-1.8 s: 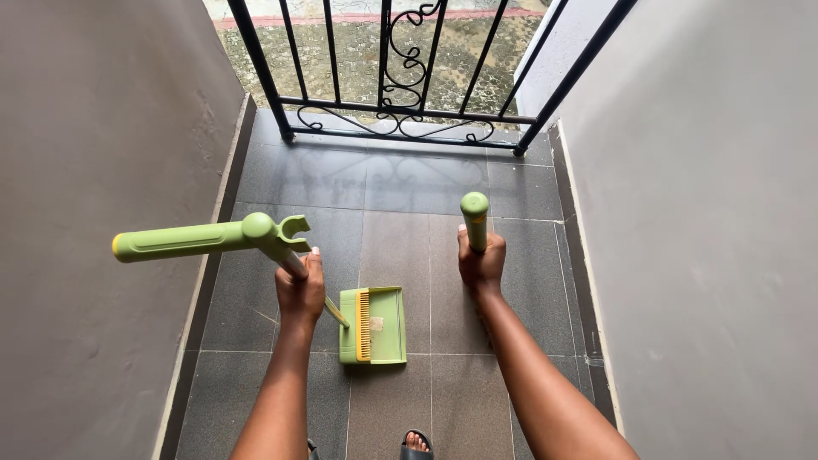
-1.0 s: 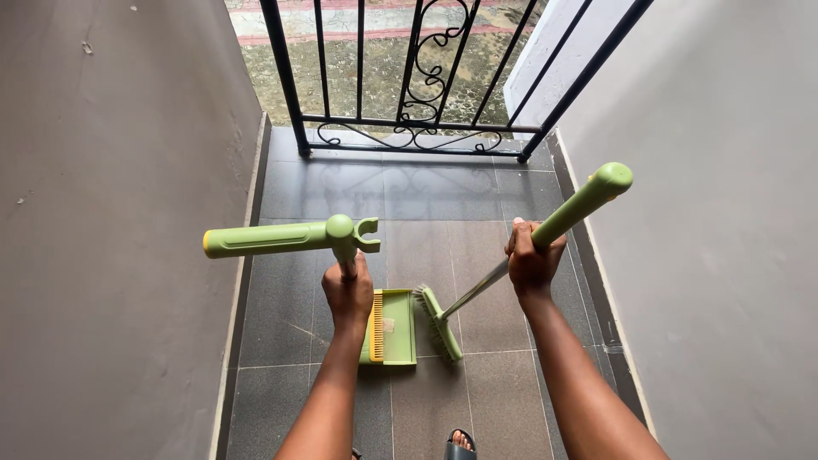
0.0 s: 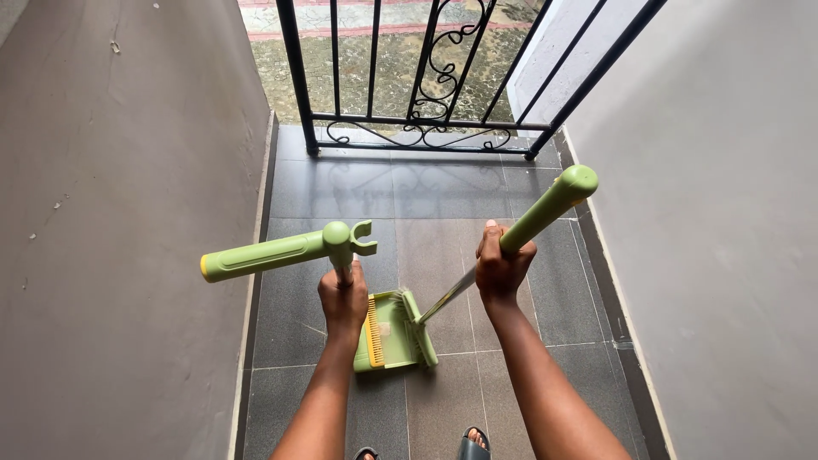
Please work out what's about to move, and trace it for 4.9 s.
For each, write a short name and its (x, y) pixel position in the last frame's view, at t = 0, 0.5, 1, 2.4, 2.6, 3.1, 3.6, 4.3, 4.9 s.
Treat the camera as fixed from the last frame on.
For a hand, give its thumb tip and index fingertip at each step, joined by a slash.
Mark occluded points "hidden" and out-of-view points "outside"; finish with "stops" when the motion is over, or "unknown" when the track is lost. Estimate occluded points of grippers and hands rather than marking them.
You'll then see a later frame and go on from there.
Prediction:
green long-handled dustpan: (386, 331) (367, 333) (352, 333) (357, 325) (352, 329) (294, 335) (265, 343) (263, 352) (259, 352)
green long-handled broom: (469, 277) (486, 294) (454, 266) (467, 244) (440, 284) (397, 266) (423, 258) (382, 263) (378, 277)
left hand: (357, 260)/(358, 286) (321, 262)/(330, 290) (313, 261)/(321, 291) (295, 266)/(301, 289) (306, 273)/(313, 301) (244, 271)/(243, 300) (209, 274)/(216, 305) (206, 278)/(215, 309) (208, 285)/(212, 314)
right hand: (493, 225)/(486, 256) (502, 239)/(503, 265) (488, 213)/(478, 240) (456, 219)/(459, 246) (455, 220)/(453, 245) (423, 206)/(415, 236) (416, 228)/(414, 255) (417, 212)/(406, 238) (371, 242)/(368, 271)

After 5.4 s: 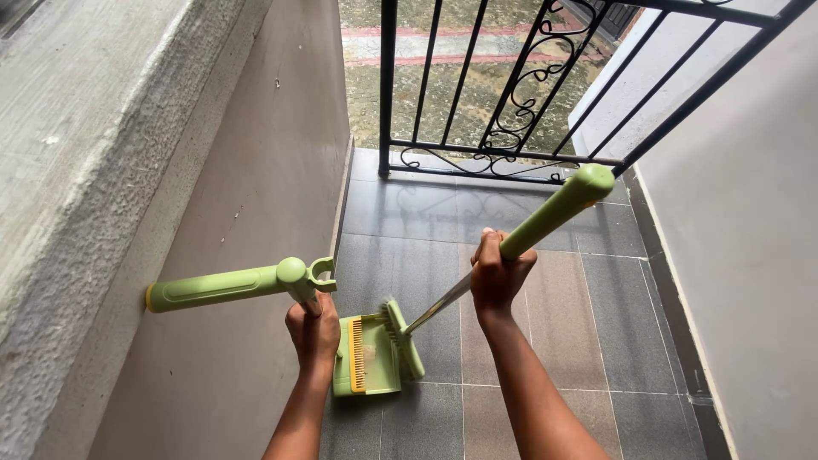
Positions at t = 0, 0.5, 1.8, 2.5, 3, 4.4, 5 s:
green long-handled dustpan: (366, 354) (380, 360) (372, 405) (350, 398) (347, 416) (399, 434) (562, 441)
green long-handled broom: (461, 286) (436, 276) (380, 304) (363, 263) (338, 330) (424, 330) (684, 350)
left hand: (322, 289)/(321, 313) (295, 320)/(313, 342) (271, 435)/(301, 438) outside outside/(285, 451) (279, 410)/(315, 421) (480, 321)/(495, 353)
right hand: (489, 232)/(482, 261) (420, 247)/(426, 270) (357, 254)/(379, 274) (332, 253)/(349, 266) (303, 286)/(331, 302) (396, 277)/(421, 299) (694, 273)/(704, 304)

